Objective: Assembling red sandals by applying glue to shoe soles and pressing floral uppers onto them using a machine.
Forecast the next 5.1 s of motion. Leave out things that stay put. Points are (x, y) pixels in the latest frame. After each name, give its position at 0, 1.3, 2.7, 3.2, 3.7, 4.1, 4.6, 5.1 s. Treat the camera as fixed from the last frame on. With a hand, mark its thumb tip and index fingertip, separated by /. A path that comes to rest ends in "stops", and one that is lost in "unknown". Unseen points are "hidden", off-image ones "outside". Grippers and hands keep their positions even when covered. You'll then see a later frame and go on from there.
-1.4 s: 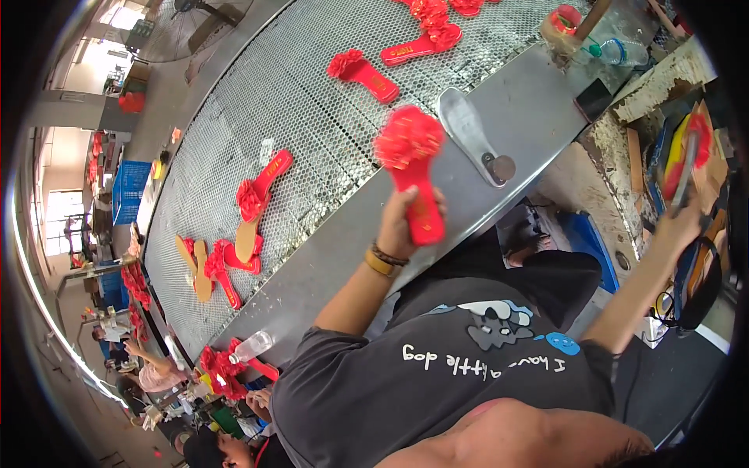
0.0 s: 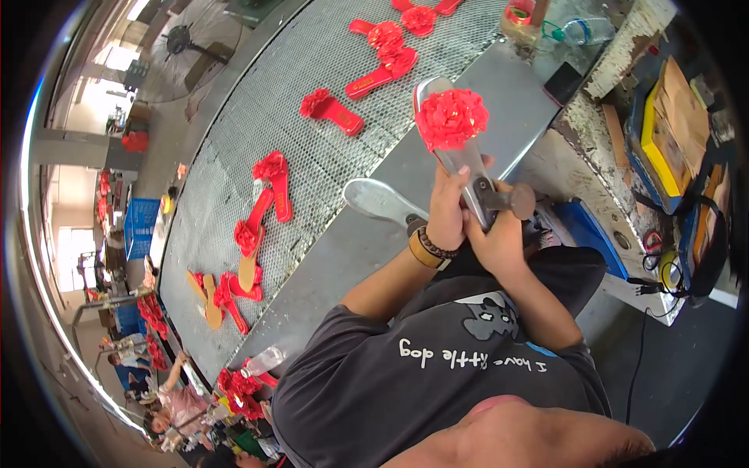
metal shoe last: (466, 164) (681, 128) (688, 121) (461, 141) (460, 135) stops
metal shoe last: (384, 204) (384, 204) (384, 204) (384, 204) (384, 204) (416, 188) (656, 150) (690, 131)
red flower sandal: (452, 126) (698, 100) (690, 99) (425, 92) (260, 195) stops
red flower sandal: (331, 111) (331, 111) (304, 124) (430, 189) (333, 245) (381, 158) (668, 117) (694, 106)
red flower sandal: (382, 73) (382, 73) (382, 73) (382, 73) (382, 73) (382, 73) (382, 73) (349, 111)
left hand: (459, 168)/(469, 151) (312, 162)/(294, 146) (326, 139)/(295, 141) (428, 178)/(445, 169) (333, 239)/(335, 232) (399, 181)/(414, 171) (607, 243)/(640, 216) (367, 106)/(360, 89)
right hand: (461, 214)/(485, 185) (662, 131)/(682, 159) (684, 121)/(697, 129) (472, 178)/(475, 166) (435, 244)/(433, 215) (417, 225)/(422, 207) (639, 169)/(648, 185) (665, 137)/(688, 156)

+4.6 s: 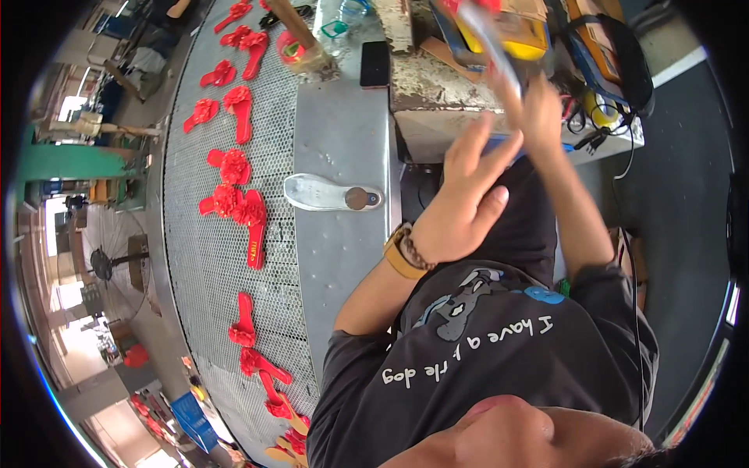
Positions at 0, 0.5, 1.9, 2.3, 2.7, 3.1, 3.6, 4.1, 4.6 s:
metal shoe last: (491, 47) outside (336, 276) (453, 76) outside outside outside (347, 212) (339, 268)
red flower sandal: (472, 9) outside (246, 329) stops
red flower sandal: (254, 227) (256, 224) (307, 279) (415, 29) outside outside outside (280, 206) (242, 345)
red flower sandal: (222, 202) (222, 202) (222, 202) (222, 202) (222, 228) (280, 231) (256, 259) (356, 269) (271, 341)
left hand: (502, 191)/(512, 138) (260, 225)/(245, 217) (337, 276)/(334, 263) (479, 191)/(459, 125) (235, 198)/(214, 203) (265, 225)/(269, 224) (257, 263)/(256, 258) (341, 274)/(352, 244) (270, 338)/(261, 334)
right hand: (491, 80)/(515, 80) (499, 18)/(535, 9) (359, 285)/(348, 275) (459, 112)/(479, 109) (499, 12)/(533, 20) (512, 3)/outside outside (380, 235)/(374, 229) (388, 205)/(380, 186)

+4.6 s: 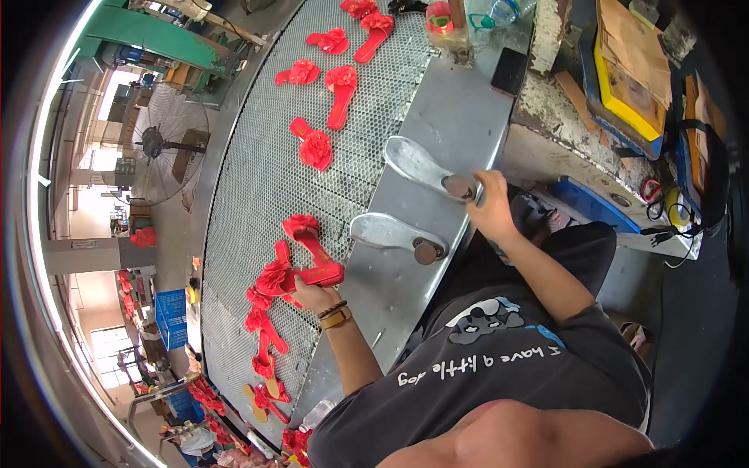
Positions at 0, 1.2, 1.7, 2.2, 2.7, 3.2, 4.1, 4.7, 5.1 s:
metal shoe last: (428, 170) (632, 86) (644, 58) (650, 55) (632, 70) (383, 258) (640, 78) (643, 51) (646, 48)
red flower sandal: (296, 277) (638, 51) (640, 34) (644, 30) (627, 55) (294, 244) stops
red flower sandal: (311, 144) (311, 144) (314, 164) (343, 161) (373, 202) (342, 236) (643, 48) (631, 27) (640, 30)
red flower sandal: (341, 95) (341, 95) (341, 95) (341, 95) (341, 95) (341, 95) (341, 95) (332, 135) (389, 195)
left hand: (298, 275)/(290, 267) (502, 175)/(498, 126) (325, 165)/(314, 171) (328, 186)/(313, 159) (400, 225)/(399, 199) (366, 252)/(376, 232) (363, 152)/(368, 144) (350, 163)/(332, 156) (413, 203)/(421, 186)
right hand: (471, 199)/(473, 179) (614, 107)/(634, 129) (632, 70)/(659, 84) (651, 47)/(677, 62) (645, 69)/(648, 66) (412, 274)/(405, 258) (622, 93)/(648, 120) (641, 70)/(665, 74) (652, 46)/(673, 59)

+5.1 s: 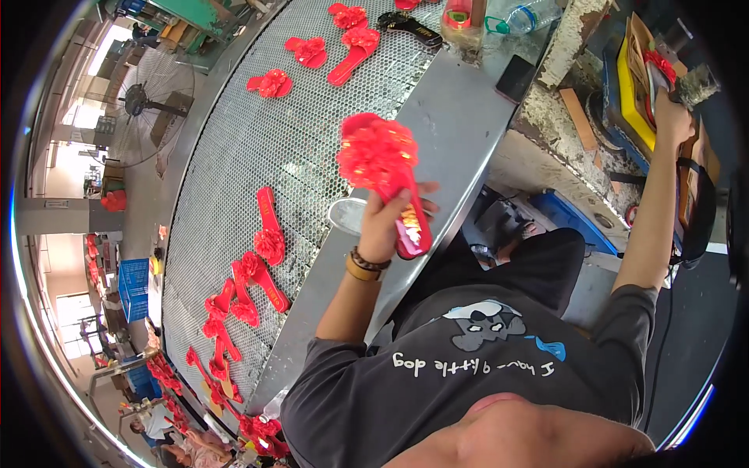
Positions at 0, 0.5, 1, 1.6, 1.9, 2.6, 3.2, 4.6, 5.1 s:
metal shoe last: (658, 88) (558, 130) (394, 173) (405, 181) stops
metal shoe last: (351, 216) (351, 216) (351, 216) (389, 236) (500, 177) (650, 106) (653, 112) stops
red flower sandal: (659, 70) (563, 108) (295, 228) stops
red flower sandal: (386, 178) (439, 210) (287, 261) (350, 214) (493, 144) (600, 103) (658, 84) stops
left hand: (405, 191)/(415, 175) (443, 208)/(458, 195) (291, 254)/(289, 246) (364, 226)/(379, 208) (519, 196)/(511, 162) (404, 120)/(410, 110) (336, 103)/(336, 93) (345, 87)/(337, 92) (401, 91)/(389, 98)
right hand: (664, 87)/(680, 104) (576, 144)/(570, 132) (433, 215)/(446, 186) (417, 263)/(419, 254) (493, 236)/(518, 205) (632, 106)/(650, 130) (550, 330)/(552, 332) (539, 401)/(535, 407) (533, 394)/(533, 401)

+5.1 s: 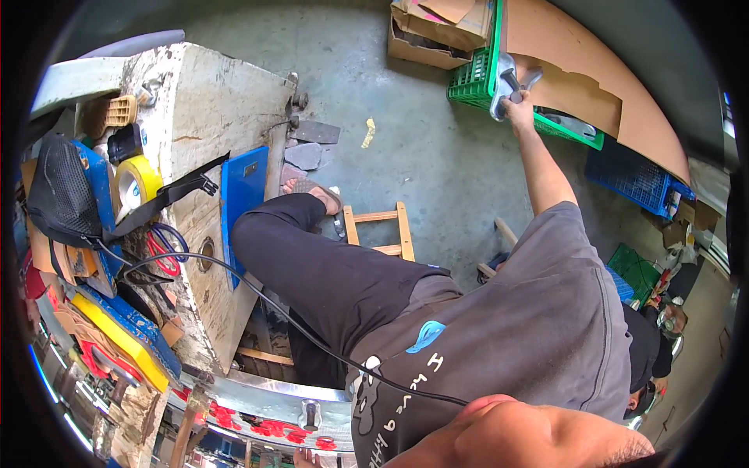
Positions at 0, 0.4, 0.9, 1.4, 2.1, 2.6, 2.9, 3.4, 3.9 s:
metal shoe last: (114, 365) (114, 365) (114, 365) (114, 365) (114, 365) (111, 354) (252, 454) (352, 427) (352, 427)
metal shoe last: (506, 88) (509, 104) (329, 294) (286, 432) (242, 389) (119, 359) (120, 365) (139, 377) (122, 380)
black flower sandal: hidden hidden (256, 401) (259, 450) (210, 430) (101, 366) (108, 368) (136, 386) (118, 386)
left hand: (258, 403)/(266, 402) (311, 453)/(314, 451) (257, 400)/(268, 392) (257, 435)/(251, 426) (257, 419)/(226, 400) (124, 347)/(123, 339) (277, 445)/(270, 443) (371, 422)/(355, 418) (107, 332)/(112, 344)
right hand: (502, 99)/(513, 93) (512, 92)/(519, 104) (373, 314)/(368, 319) (316, 435)/(311, 440) (271, 402)/(246, 372) (143, 365)/(155, 350) (138, 375)/(126, 341) (159, 386)/(168, 369) (147, 389)/(161, 371)

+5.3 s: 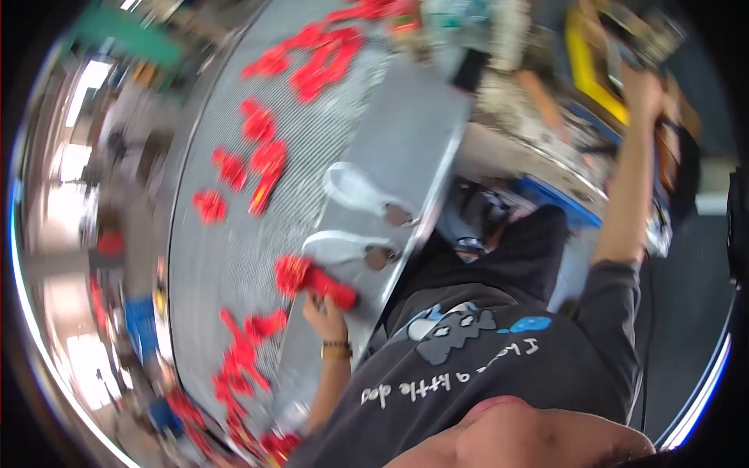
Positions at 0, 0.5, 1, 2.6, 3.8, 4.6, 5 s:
metal shoe last: (367, 194) (367, 194) (367, 194) (367, 194) (368, 197) (437, 214) (513, 169)
metal shoe last: (626, 53) (547, 142) (375, 290) hidden hidden hidden hidden
black flower sandal: (620, 29) (387, 193) (213, 338) hidden hidden hidden hidden
red flower sandal: (314, 281) (289, 301) (289, 301) (311, 299) (287, 304) stops
red flower sandal: (209, 206) (209, 206) (209, 206) (209, 206) (229, 189) (424, 176) (505, 125)
left hand: (330, 296)/(307, 290) (413, 222)/(415, 202) (219, 336)/(221, 324) (262, 269)/(273, 264) (235, 195)/(221, 195) (390, 144)/(418, 144) (455, 119)/(477, 106)
right hand: (631, 68)/(639, 77) (587, 94)/(595, 78) (428, 290)/(425, 285) (561, 327)/(563, 325) (403, 206)/(399, 198) (439, 252)/(453, 220) (516, 210)/(515, 207)

